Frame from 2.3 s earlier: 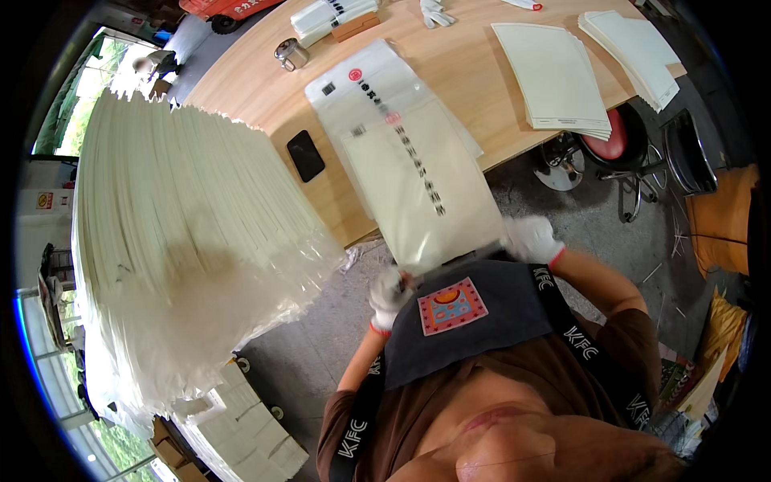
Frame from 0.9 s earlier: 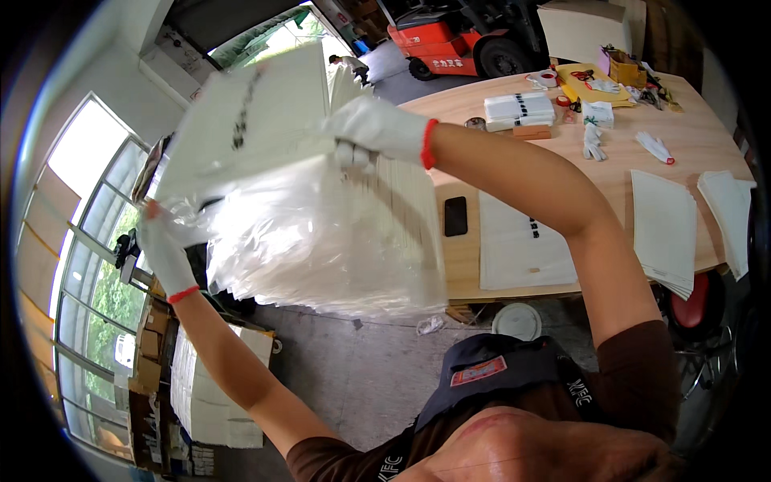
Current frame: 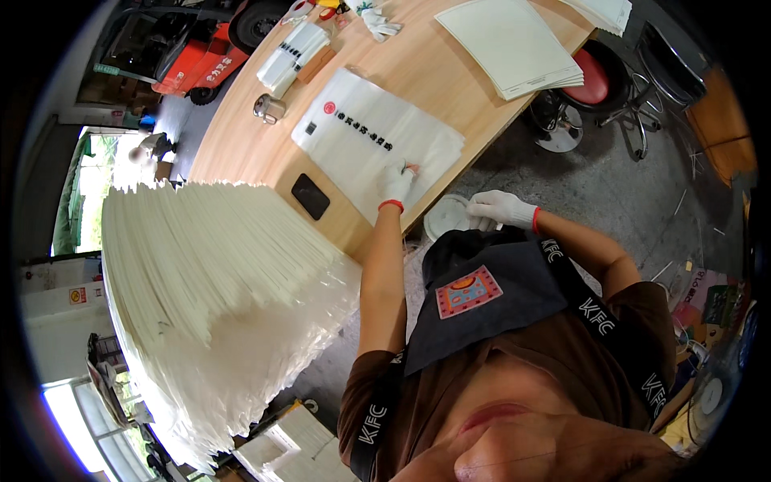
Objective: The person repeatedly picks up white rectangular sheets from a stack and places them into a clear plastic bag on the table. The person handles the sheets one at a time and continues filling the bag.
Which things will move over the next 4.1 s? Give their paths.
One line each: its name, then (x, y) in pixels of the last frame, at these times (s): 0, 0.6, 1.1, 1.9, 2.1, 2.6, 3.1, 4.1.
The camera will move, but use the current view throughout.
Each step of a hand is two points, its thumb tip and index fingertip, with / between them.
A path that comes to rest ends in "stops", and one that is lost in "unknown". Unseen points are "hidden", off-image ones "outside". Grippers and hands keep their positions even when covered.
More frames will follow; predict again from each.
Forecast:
clear printed plastic bag: (376, 145) (389, 137) (405, 127) (399, 144) (416, 143) (373, 144) (372, 127) (405, 168)
white rectangular sheet: (508, 42) (508, 42) (508, 42) (503, 119) (502, 125) (426, 143) (439, 160) (421, 176)
left hand: (413, 168)/(413, 172) (371, 122)/(367, 117) (427, 153)/(426, 145) (462, 144)/(465, 140) (493, 168)/(475, 135) (346, 146)/(347, 122) (460, 176)/(467, 163) (427, 265)/(422, 267)
right hand: (471, 210)/(473, 220) (436, 151)/(431, 146) (461, 152)/(460, 146) (512, 146)/(508, 137) (507, 135)/(501, 131) (501, 160)/(503, 153) (444, 147)/(436, 136) (519, 210)/(524, 210)

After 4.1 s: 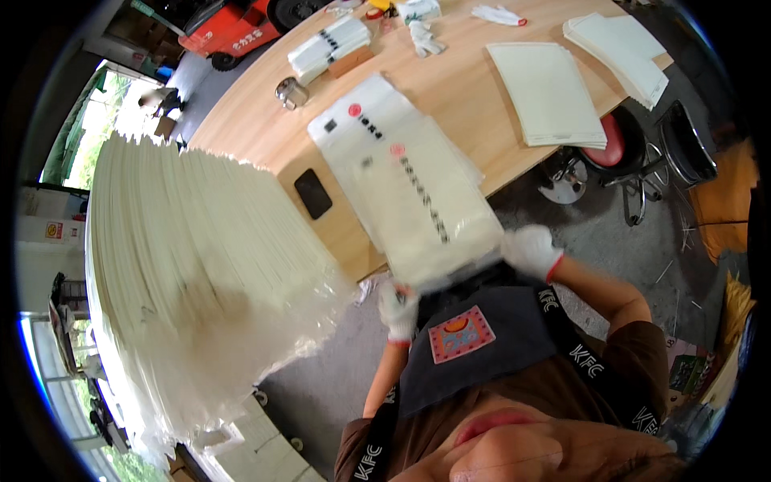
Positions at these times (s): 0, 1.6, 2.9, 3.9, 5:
clear printed plastic bag: (361, 127) (361, 127) (412, 183) (395, 167) (372, 179)
white rectangular sheet: (548, 93) (548, 93) (548, 93) (519, 157) (470, 193)
left hand: (414, 294)/(409, 295) (351, 313)/(349, 306) (487, 202)/(495, 189) (476, 168)/(476, 163) (442, 232)/(445, 211)
right hand: (514, 254)/(519, 254) (395, 256)/(407, 268) (440, 194)/(438, 186) (501, 217)/(499, 200) (490, 196)/(492, 184)

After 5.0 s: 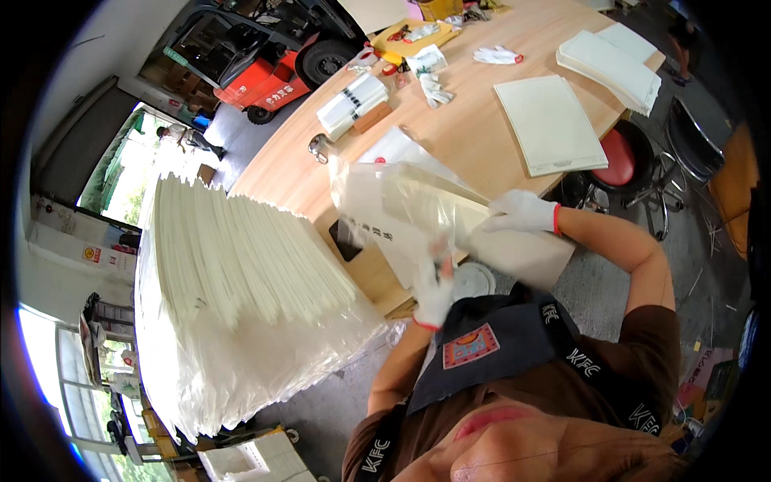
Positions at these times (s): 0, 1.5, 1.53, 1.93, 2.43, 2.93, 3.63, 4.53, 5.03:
clear printed plastic bag: (392, 223) (448, 243) (448, 243) (376, 224) (152, 298) hidden hidden hidden hidden
white rectangular sheet: (482, 229) (444, 232) (444, 232) (375, 218) (147, 285) hidden hidden hidden hidden
clear printed plastic bag: (404, 154) (404, 154) (404, 154) (404, 154) (404, 154) (404, 154) (414, 198) (432, 202) (430, 199)
left hand: (452, 264)/(454, 246) (428, 334)/(428, 335) (429, 328)/(430, 329) (399, 283)/(392, 279) (142, 395)/(149, 402) (443, 276)/(435, 267) (442, 220)/(441, 219) (459, 235)/(459, 225) (476, 216)/(480, 213)
right hand: (494, 229)/(497, 218) (541, 266)/(545, 264) (534, 259)/(537, 258) (449, 249)/(434, 246) (155, 265)/(193, 274) (457, 279)/(461, 288) (453, 226)/(454, 237) (475, 229)/(470, 221) (538, 167)/(541, 165)

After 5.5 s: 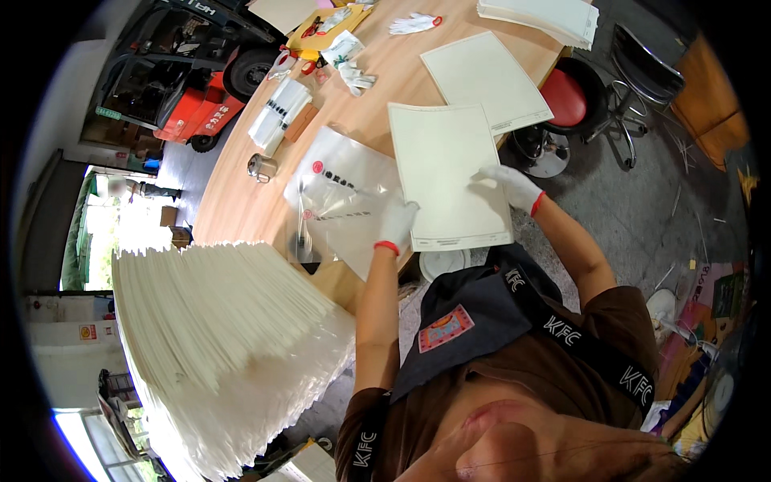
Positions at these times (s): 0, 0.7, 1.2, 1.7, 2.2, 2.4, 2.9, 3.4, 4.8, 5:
clear printed plastic bag: (349, 217) (321, 218) (338, 197) (375, 226) (402, 247) (392, 225) (361, 241) (121, 374) hidden hidden
white rectangular sheet: (449, 175) (383, 203) (417, 218) (396, 238) (407, 245) (394, 218) (364, 231) (112, 386) hidden hidden
clear printed plastic bag: (337, 169) (337, 169) (337, 169) (337, 169) (337, 169) (337, 169) (337, 169) (337, 169) (369, 199) (360, 209)
left hand: (424, 204)/(418, 191) (301, 219)/(301, 195) (422, 254)/(423, 240) (431, 258)/(430, 249) (420, 324)/(415, 325) (415, 317)/(411, 314) (375, 281)/(375, 285) (132, 475)/(130, 465) (328, 199)/(329, 193) (347, 192)/(345, 184)
right hand: (484, 173)/(476, 175) (457, 203)/(459, 188) (429, 212)/(427, 207) (449, 226)/(440, 205) (500, 258)/(514, 259) (492, 239)/(504, 239) (437, 233)/(428, 236) (125, 320)/(153, 312) (397, 200)/(408, 198) (395, 206)/(399, 204)

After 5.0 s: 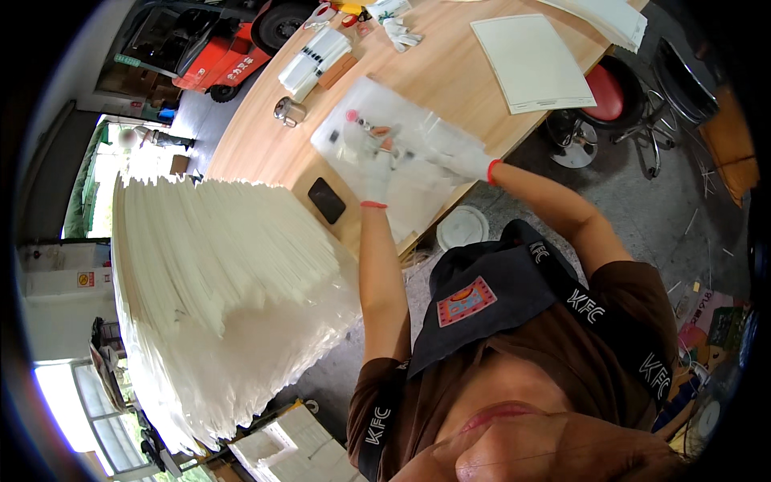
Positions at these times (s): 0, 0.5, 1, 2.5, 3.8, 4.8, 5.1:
clear printed plastic bag: (398, 157) (389, 154) (396, 166) (397, 147) (425, 176) (140, 284) (131, 317)
white rectangular sheet: (531, 63) (531, 63) (534, 79) (466, 192) (417, 172) (123, 275) (128, 290)
left hand: (388, 137)/(386, 129) (431, 172)/(430, 165) (479, 137)/(490, 140) (459, 208)/(461, 196) (425, 268)/(422, 268) (110, 440)/(103, 420) (136, 410)/(140, 403)
right hand: (433, 160)/(435, 160) (478, 157)/(464, 142) (549, 135)/(534, 119) (457, 160)/(446, 156) (515, 205)/(524, 206) (198, 188)/(207, 189) (115, 254)/(153, 237)

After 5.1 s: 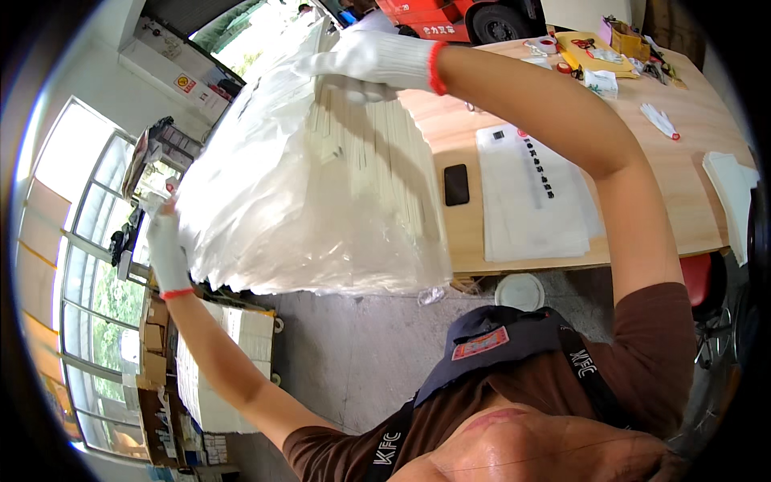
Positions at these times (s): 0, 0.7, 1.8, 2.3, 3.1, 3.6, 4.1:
stack of white sheets: (731, 202) (731, 202) (731, 202) (733, 208) (694, 213) (668, 212) (667, 213)
clear printed plastic bag: (536, 195) (536, 195) (536, 195) (536, 195) (536, 195) (536, 195) (586, 169)
left hand: (163, 198)/(170, 197) (224, 256)/(215, 243) (671, 208)/(670, 213) (703, 188)/(702, 189) (650, 193)/(650, 192) (560, 226)/(557, 218) (558, 229)/(554, 228)
right hand: (305, 62)/(345, 84) (326, 206)/(292, 197) (734, 269)/(735, 267) (749, 250)/(745, 261) (707, 268)/(707, 267) (682, 267)/(686, 268) (596, 279)/(588, 276)

